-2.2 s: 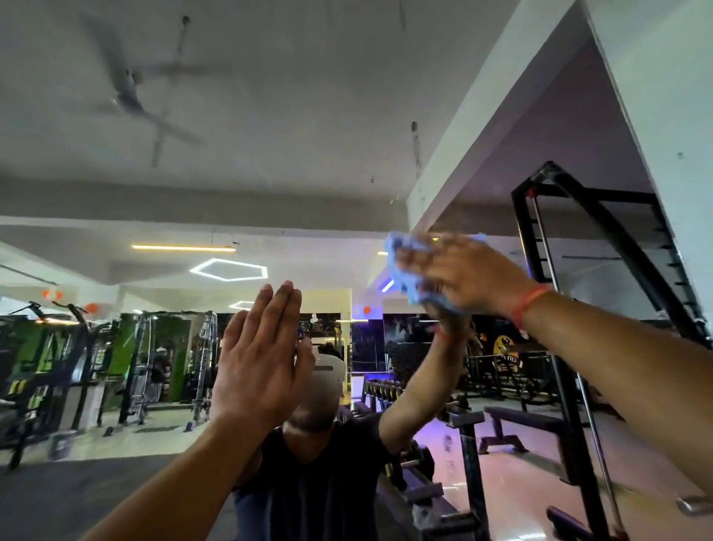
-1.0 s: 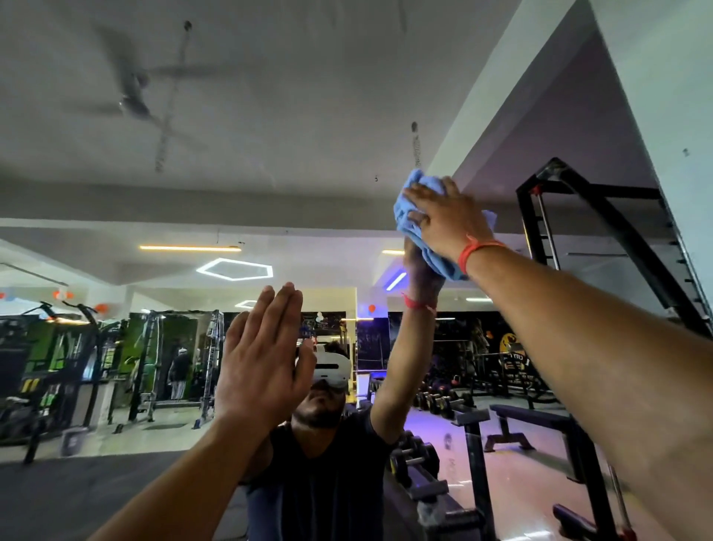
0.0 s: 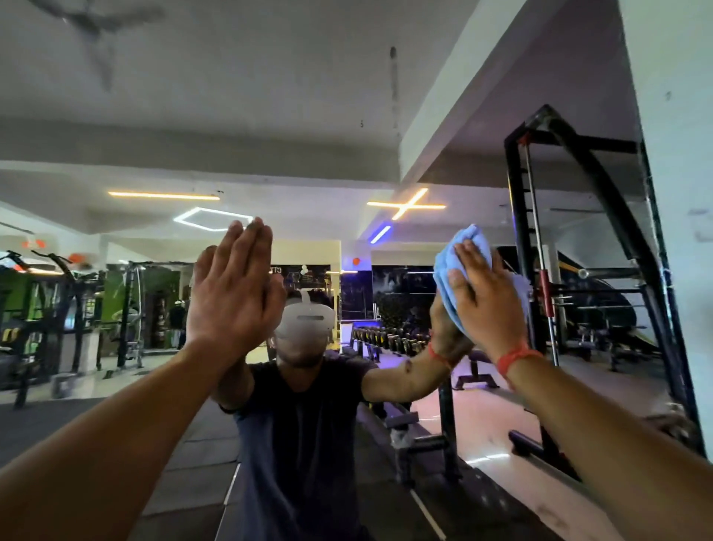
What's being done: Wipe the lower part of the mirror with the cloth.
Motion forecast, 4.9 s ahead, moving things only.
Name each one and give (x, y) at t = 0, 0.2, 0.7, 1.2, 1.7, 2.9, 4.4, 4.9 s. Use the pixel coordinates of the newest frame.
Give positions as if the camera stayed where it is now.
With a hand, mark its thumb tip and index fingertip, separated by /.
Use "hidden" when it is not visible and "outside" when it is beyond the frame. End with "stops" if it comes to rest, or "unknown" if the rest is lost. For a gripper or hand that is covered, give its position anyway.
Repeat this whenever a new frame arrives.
light blue cleaning cloth: (477, 279) (442, 318) (390, 319) (347, 264) (373, 282) (299, 197) (366, 320) (409, 321)
left hand: (275, 277)/(259, 228) (276, 279)/(260, 228) (328, 329)/(335, 292) (384, 261)/(344, 236) (379, 320)/(394, 282) (299, 218)/(295, 171) (366, 332)/(380, 304) (402, 334)/(410, 309)
right hand: (451, 268)/(455, 246) (404, 339)/(392, 305) (354, 335)/(338, 299) (417, 273)/(417, 241) (413, 294)/(427, 260) (376, 320)/(403, 282) (458, 320)/(491, 297) (460, 331)/(488, 299)

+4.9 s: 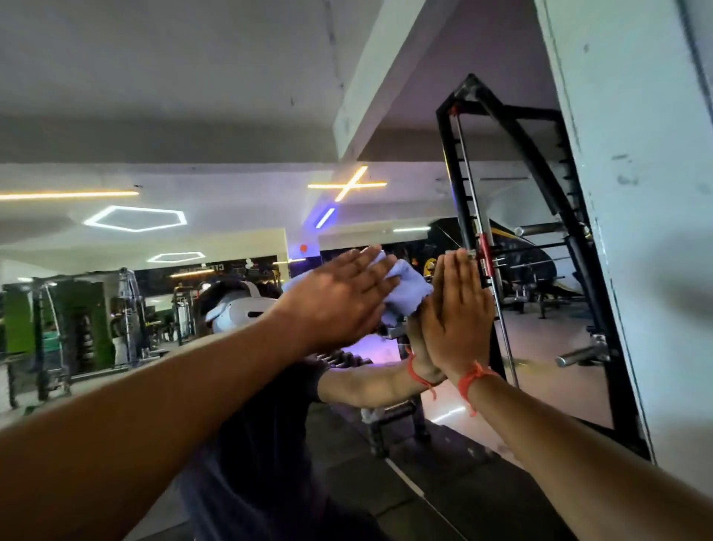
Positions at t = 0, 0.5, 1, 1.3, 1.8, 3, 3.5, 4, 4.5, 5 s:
light blue cleaning cloth: (379, 288) (411, 266) (407, 234) (393, 277) (394, 275) (423, 261) (434, 195) (477, 232) (462, 296) (470, 306)
left hand: (373, 302)/(377, 275) (402, 272)/(402, 251) (405, 237)/(406, 218) (399, 296)/(401, 276) (406, 310)/(408, 256) (329, 302)/(326, 256) (336, 265)/(319, 219) (379, 285)/(348, 246) (385, 355)/(364, 307) (439, 354)/(365, 319)
right hand: (431, 291)/(453, 255) (424, 288)/(452, 254) (422, 290)/(450, 253) (427, 293)/(447, 253) (443, 268)/(434, 256) (402, 276)/(409, 233) (409, 205)/(403, 173) (450, 251)/(440, 218) (446, 331)/(429, 295) (458, 341)/(438, 311)

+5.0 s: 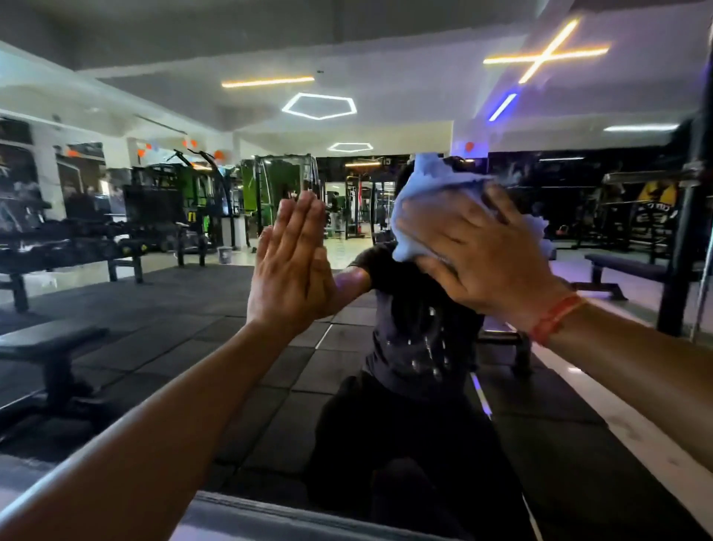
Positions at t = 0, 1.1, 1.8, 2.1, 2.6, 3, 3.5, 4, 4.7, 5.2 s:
light blue cleaning cloth: (457, 212) (454, 340) (454, 381) (520, 327) (496, 325) (557, 273) (511, 161) (505, 160) outside outside
left hand: (338, 246)/(314, 202) (368, 331)/(387, 288) (370, 335)/(387, 292) (372, 346)/(390, 302) (370, 344)/(391, 304) (388, 304)/(407, 262) (439, 91)/(458, 41) (417, 83)/(429, 28) (393, 55)/outside (385, 47)/outside
right hand: (426, 250)/(410, 210) (437, 374)/(414, 337) (420, 414)/(405, 373) (480, 346)/(488, 303) (461, 342)/(467, 298) (501, 283)/(506, 238) (482, 211)/(470, 168) (495, 191)/(463, 170) outside outside

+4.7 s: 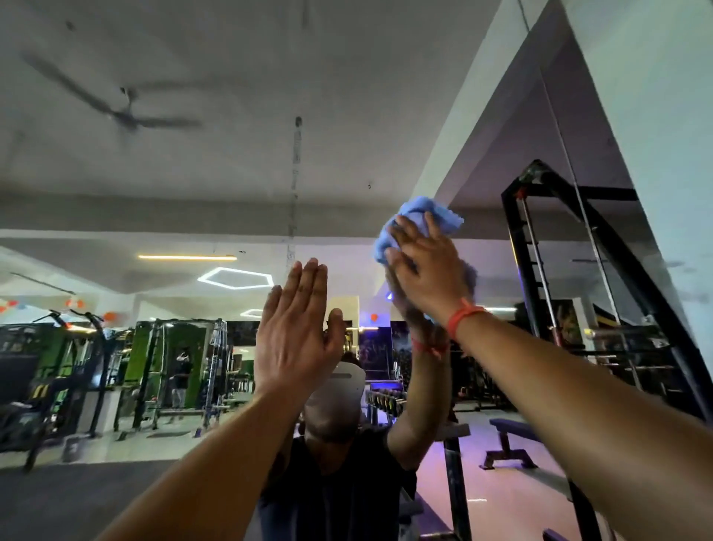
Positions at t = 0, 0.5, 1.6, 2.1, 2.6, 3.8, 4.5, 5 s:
light blue cleaning cloth: (421, 240) (340, 221) (496, 385) (550, 420) (547, 401) (576, 387) (554, 375) (556, 419)
left hand: (335, 308)/(314, 261) (329, 303)/(297, 258) (331, 326)/(308, 281) (593, 421)/(572, 373) (546, 424)/(548, 366) (580, 397)/(595, 382) (530, 380)/(560, 363) (554, 460)/(562, 403)
right hand: (392, 248)/(389, 232) (317, 232)/(315, 212) (481, 419)/(462, 376) (581, 433)/(560, 401) (628, 499)/(665, 475) (630, 503)/(665, 475) (625, 502)/(661, 474) (644, 481)/(647, 458)

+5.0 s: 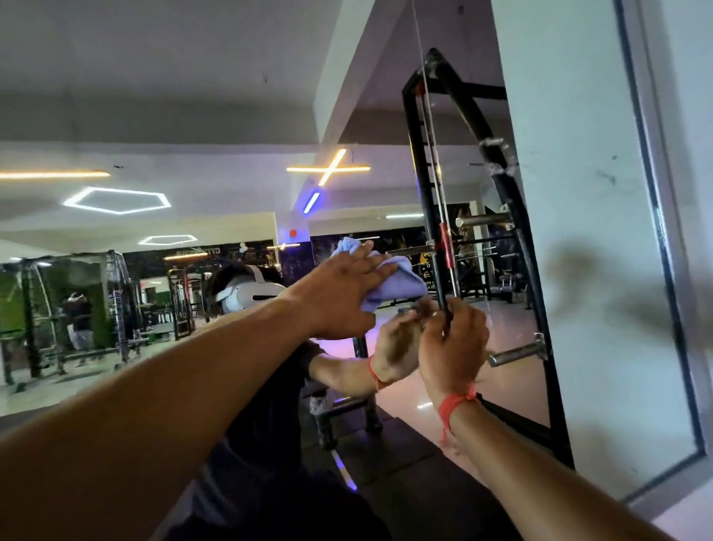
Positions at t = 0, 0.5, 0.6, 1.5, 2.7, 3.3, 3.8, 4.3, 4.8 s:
light blue cleaning cloth: (377, 277) (356, 222) (373, 196) (380, 141) (374, 158) (283, 228) (265, 257) (194, 260) (72, 175)
left hand: (368, 307)/(386, 265) (274, 189)/(291, 138) (266, 187)/(270, 139) (258, 193)/(244, 143) (260, 192)/(247, 144) (216, 253)/(219, 212) (124, 281)/(102, 229) (65, 424)/(20, 375) outside
right hand: (437, 312)/(446, 298) (343, 207)/(381, 189) (362, 181)/(395, 158) (367, 128)/(363, 98) (349, 141)/(360, 126) (287, 261)/(260, 227) (243, 288)/(211, 270) (170, 288)/(128, 268) (3, 172)/outside

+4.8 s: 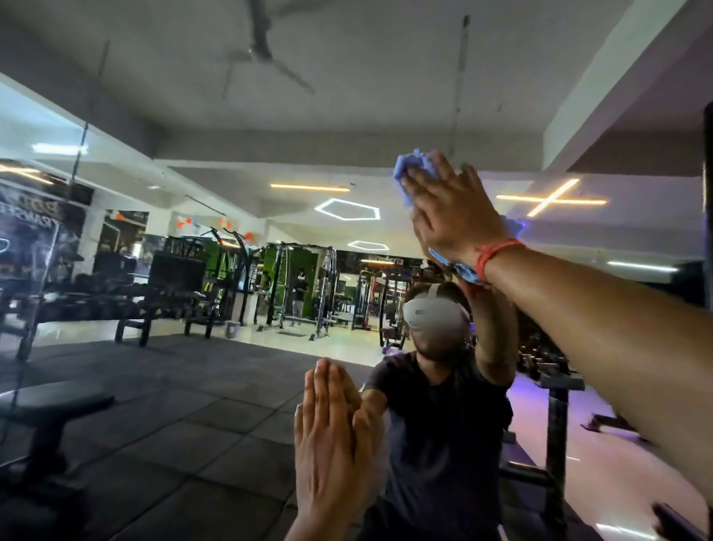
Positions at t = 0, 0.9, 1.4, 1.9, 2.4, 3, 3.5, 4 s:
light blue cleaning cloth: (446, 210) (439, 303) (358, 398) (254, 397) outside outside outside outside
left hand: (360, 412)/(328, 365) (306, 524)/(283, 466) outside outside outside outside outside outside
right hand: (412, 205)/(402, 168) (435, 318)/(417, 283) (344, 418)/(326, 387) (258, 412)/(239, 384) outside outside outside outside

